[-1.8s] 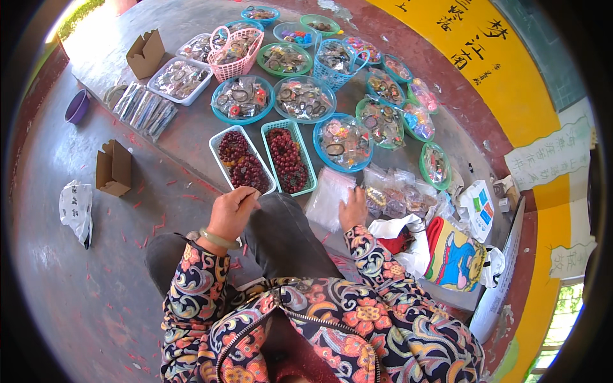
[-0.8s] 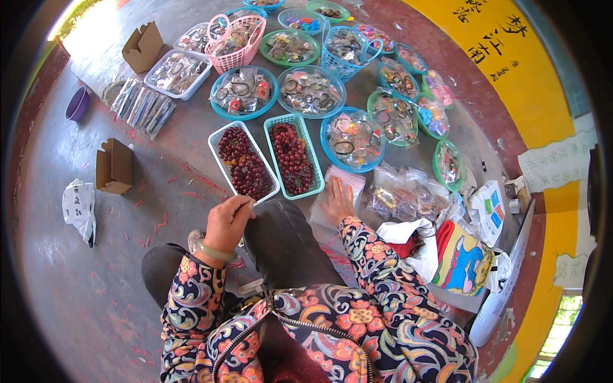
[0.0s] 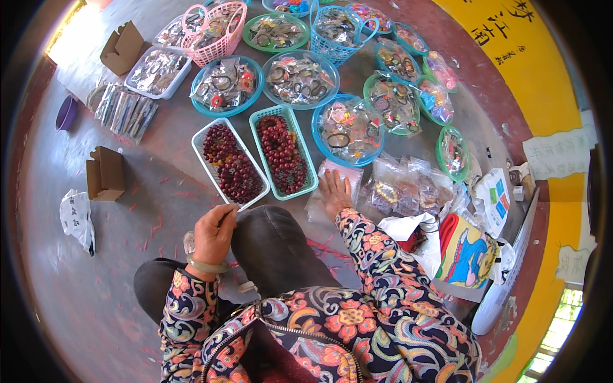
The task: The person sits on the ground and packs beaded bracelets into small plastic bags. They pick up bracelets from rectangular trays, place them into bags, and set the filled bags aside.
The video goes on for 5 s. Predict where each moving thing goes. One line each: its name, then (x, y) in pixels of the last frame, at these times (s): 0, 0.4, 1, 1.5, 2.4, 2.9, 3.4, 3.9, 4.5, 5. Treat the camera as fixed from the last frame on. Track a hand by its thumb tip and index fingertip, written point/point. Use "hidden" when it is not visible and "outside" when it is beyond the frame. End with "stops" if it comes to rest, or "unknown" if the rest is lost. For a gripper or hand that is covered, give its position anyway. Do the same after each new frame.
clear zip bag: hidden hidden hidden hidden hidden (414, 194) (399, 193) (279, 186) (241, 189) (249, 199)
dark red bead bracelet: hidden hidden hidden hidden hidden hidden (400, 178) (291, 176) (245, 192) (245, 192)
left hand: (233, 214)/(235, 208) (232, 213)/(233, 209) (282, 252)/(283, 234) (286, 248)/(290, 231) (282, 249)/(286, 234) (279, 250)/(282, 236) (282, 249)/(285, 235) (283, 249)/(285, 235) (283, 248)/(283, 234) (272, 232)/(268, 217)
right hand: (317, 199)/(320, 178) (319, 196)/(321, 176) (415, 190)/(417, 187) (419, 191)/(422, 184) (398, 196)/(396, 191) (416, 181)/(418, 179) (415, 161)/(411, 162) (311, 138)/(312, 142) (297, 129)/(308, 133) (313, 132)/(316, 136)

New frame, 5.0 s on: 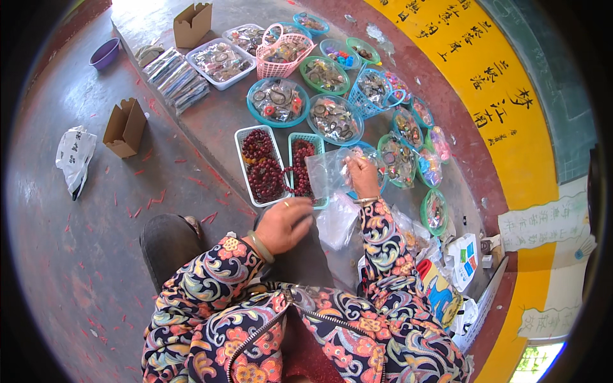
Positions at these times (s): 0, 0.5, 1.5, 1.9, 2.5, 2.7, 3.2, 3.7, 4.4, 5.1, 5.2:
clear zip bag: (329, 172) (311, 183) (303, 187) (313, 209) (338, 219) stops
left hand: (305, 219)/(305, 206) (280, 176)/(284, 178) (269, 167)/(270, 172) (294, 190)/(294, 184) (278, 185)/(283, 182) (279, 187)/(283, 184) (280, 187)/(283, 185) (281, 191)/(283, 189) unknown
right hand: (344, 159)/(343, 164) (347, 165)/(333, 171) (358, 176)/(350, 189) (329, 196)/(329, 188) (352, 224)/(350, 225) (349, 222)/(347, 223) (346, 225)/(355, 221) unknown

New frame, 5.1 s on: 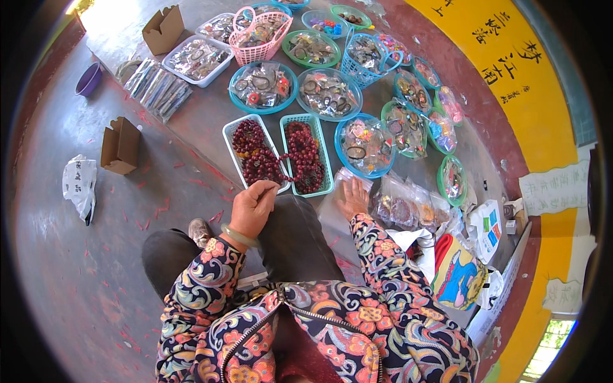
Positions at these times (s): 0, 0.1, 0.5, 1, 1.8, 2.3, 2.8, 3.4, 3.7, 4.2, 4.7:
dark red bead bracelet: (290, 168) (290, 168) (295, 167) (300, 133) hidden hidden hidden hidden hidden hidden hidden
clear zip bag: hidden hidden hidden hidden (403, 206) (403, 206) (417, 195) (288, 206) (270, 208) (278, 214) (302, 186)
dark red bead bracelet: hidden hidden hidden hidden (405, 213) (405, 213) (415, 199) (313, 201) (295, 207) (268, 219) (261, 189)
left hand: (274, 191)/(276, 188) (271, 190)/(273, 186) (304, 225)/(306, 212) (300, 222)/(300, 212) (299, 220)/(301, 211) (294, 219)/(300, 211) (293, 218)/(297, 211) (228, 182)/(286, 178) (225, 184)/(281, 181) (239, 186)/(274, 190) (255, 180)/(264, 175)
right hand: (337, 200)/(346, 181) (341, 197)/(349, 181) (301, 178)/(299, 172) (308, 128)/(311, 123) (444, 195)/(444, 193) (392, 220)/(399, 206) (416, 192)/(417, 195) (331, 174)/(315, 176) (299, 188)/(304, 183) (301, 192)/(306, 186) (348, 160)/(349, 159)

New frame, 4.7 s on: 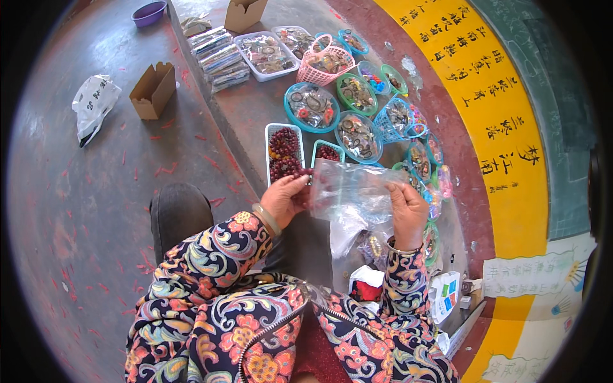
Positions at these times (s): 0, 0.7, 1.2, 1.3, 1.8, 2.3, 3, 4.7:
clear zip bag: (354, 192) (365, 225) (368, 224) (370, 224) (362, 245) (359, 234) (343, 234) (343, 236)
dark red bead bracelet: (302, 187) (273, 167) (285, 177) hidden hidden hidden hidden hidden
left hand: (303, 177)/(309, 177) (270, 152)/(267, 154) (273, 158)/(277, 158) (298, 164)/(302, 161) (345, 225)/(347, 222) (338, 227)/(346, 226) (326, 242)/(336, 235) (325, 241)/(334, 236)
right hand: (391, 186)/(389, 187) (386, 222)/(382, 227) (381, 224)/(379, 227) (379, 223)/(377, 225) (366, 241)/(363, 236) (376, 233)/(357, 237) (360, 231)/(357, 229) (384, 257)/(390, 254)

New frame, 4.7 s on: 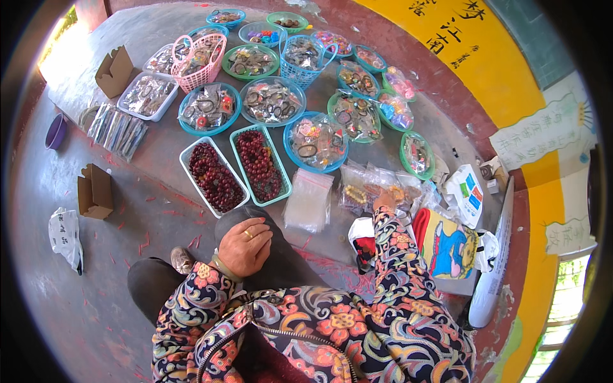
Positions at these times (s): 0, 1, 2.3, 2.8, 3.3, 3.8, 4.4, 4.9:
clear zip bag: (383, 185) (380, 176) (237, 193) (225, 196) (257, 190) (294, 180) (309, 184) (314, 167)
orange-brown bead bracelet: hidden (382, 176) (251, 204) (216, 212) (220, 209) (189, 190) (233, 195) (233, 195)
left hand: (266, 241)/(270, 233) (266, 242)/(270, 233) (201, 203)/(223, 191) (202, 197)/(216, 190) (204, 192)/(219, 192) (189, 187)/(189, 182) (215, 195)/(212, 189) (216, 188)/(221, 183)
right hand: (375, 196)/(380, 189) (391, 178)/(384, 171) (275, 169)/(274, 164) (239, 172)/(240, 166) (290, 165)/(288, 166) (328, 162)/(325, 163) (341, 171)/(337, 175) (328, 178)/(330, 178)

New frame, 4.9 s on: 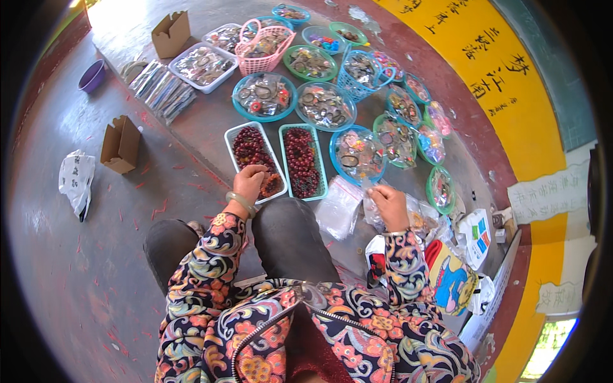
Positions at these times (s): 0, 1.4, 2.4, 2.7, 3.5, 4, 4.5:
clear zip bag: (361, 177) (339, 208) stops
clear zip bag: (384, 205) (384, 205) (384, 205) (383, 206) (398, 203) (324, 181) (269, 189)
yellow bead bracelet: (382, 211) (382, 211) (382, 211) (381, 212) (400, 205) (346, 185) (299, 190)
left hand: (260, 172)/(265, 170) (265, 184)/(270, 181) (261, 183)/(266, 180) (259, 174)/(266, 170) (262, 189)/(269, 185) (251, 167)/(276, 170) (249, 175)/(272, 171)
right hand: (372, 191)/(372, 190) (329, 235)/(325, 224) (345, 221)/(355, 205) (381, 218)/(384, 212) (410, 209)/(406, 203) (368, 163)/(345, 164) (329, 162)/(318, 169)

